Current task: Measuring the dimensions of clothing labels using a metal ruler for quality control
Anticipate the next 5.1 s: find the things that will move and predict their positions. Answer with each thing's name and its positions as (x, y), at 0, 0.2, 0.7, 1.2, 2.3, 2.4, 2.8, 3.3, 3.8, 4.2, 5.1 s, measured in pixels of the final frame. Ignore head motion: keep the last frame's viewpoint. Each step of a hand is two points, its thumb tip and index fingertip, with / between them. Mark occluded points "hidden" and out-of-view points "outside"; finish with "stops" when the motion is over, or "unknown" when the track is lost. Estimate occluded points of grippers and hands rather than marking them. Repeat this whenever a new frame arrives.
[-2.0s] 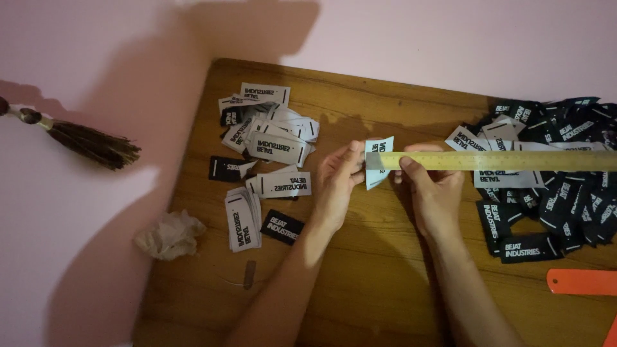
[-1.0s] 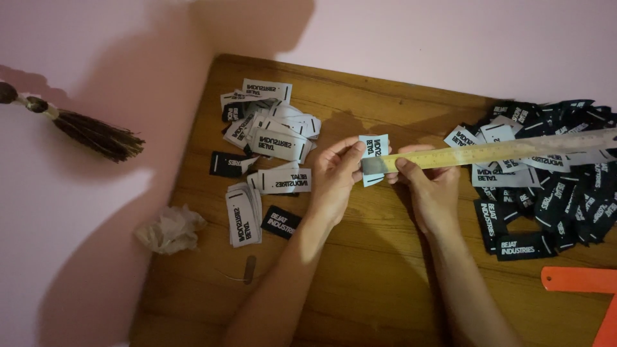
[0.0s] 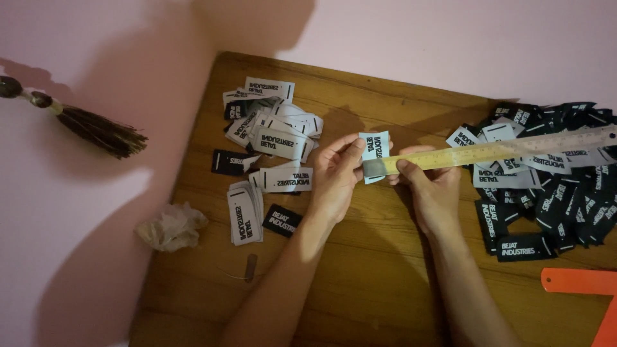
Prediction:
metal ruler: (496, 151) (495, 151) (495, 151) (494, 152) (493, 152) (492, 152) (485, 161) (483, 161) (490, 161) (491, 161) (481, 159)
white-backed clothing label: (375, 157) (375, 156) (375, 155) (372, 153) (361, 144) (362, 144) (360, 147) (373, 145) (386, 154) (385, 155) (391, 146)
left hand: (363, 140)/(368, 134) (366, 136)/(370, 131) (364, 137)/(369, 130) (362, 135)/(371, 127) (347, 133)/(352, 130) (346, 134)/(351, 130) (360, 142)/(348, 138) (367, 141)/(353, 137) (372, 143)/(369, 134) (391, 159)/(378, 137) (378, 148)/(380, 135)
right hand: (395, 161)/(398, 152) (396, 160)/(398, 151) (395, 160)/(400, 151) (396, 161)/(399, 153) (394, 164)/(398, 158) (396, 165)/(400, 157) (401, 162)/(408, 143) (402, 158)/(409, 145) (404, 156)/(416, 142) (411, 153)/(415, 138) (413, 152)/(422, 132)

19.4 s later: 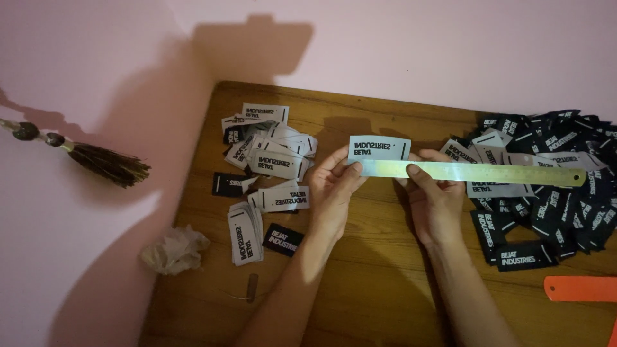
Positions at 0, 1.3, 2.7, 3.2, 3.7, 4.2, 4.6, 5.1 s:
white-backed clothing label: (379, 150) (373, 156) (378, 159) (380, 162) (377, 163) (376, 166) (380, 169) (384, 169)
left hand: (362, 166)/(355, 144) (354, 156)/(353, 151) (363, 163)/(359, 164) (374, 171)/(366, 155) (375, 171)/(364, 152) (372, 169)/(363, 156) (375, 168)/(367, 156) (379, 170)/(371, 158)

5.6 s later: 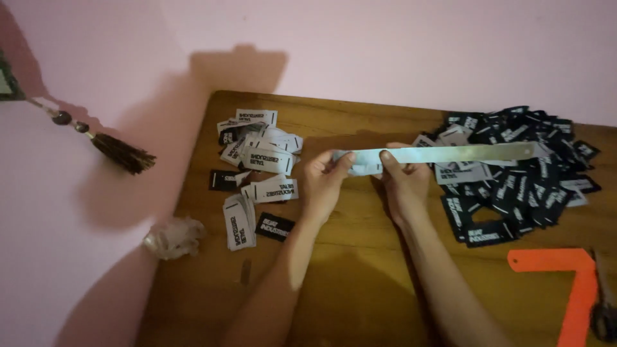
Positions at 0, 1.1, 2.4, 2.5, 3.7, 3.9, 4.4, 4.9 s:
metal ruler: (436, 154) (438, 223) (464, 219) (476, 225) (445, 223) (449, 223) (461, 236) (460, 236)
white-backed clothing label: (359, 164) (341, 207) (237, 218) stops
black clothing label with white back: (275, 227) (275, 227) (311, 210) (324, 212) (343, 217) (348, 227) (356, 235) (355, 237)
left hand: (356, 156)/(356, 156) (364, 204)/(353, 190) (309, 207)/(316, 203) (318, 203)/(329, 201) (353, 220)/(347, 200) (363, 230)/(359, 211) (370, 237)/(367, 220) (366, 235)/(365, 224)
right hand: (381, 154)/(387, 146) (408, 213)/(417, 189) (427, 222)/(429, 195) (432, 229)/(435, 199) (393, 217)/(396, 204) (397, 216)/(400, 203) (381, 230)/(382, 213) (380, 228)/(381, 214)

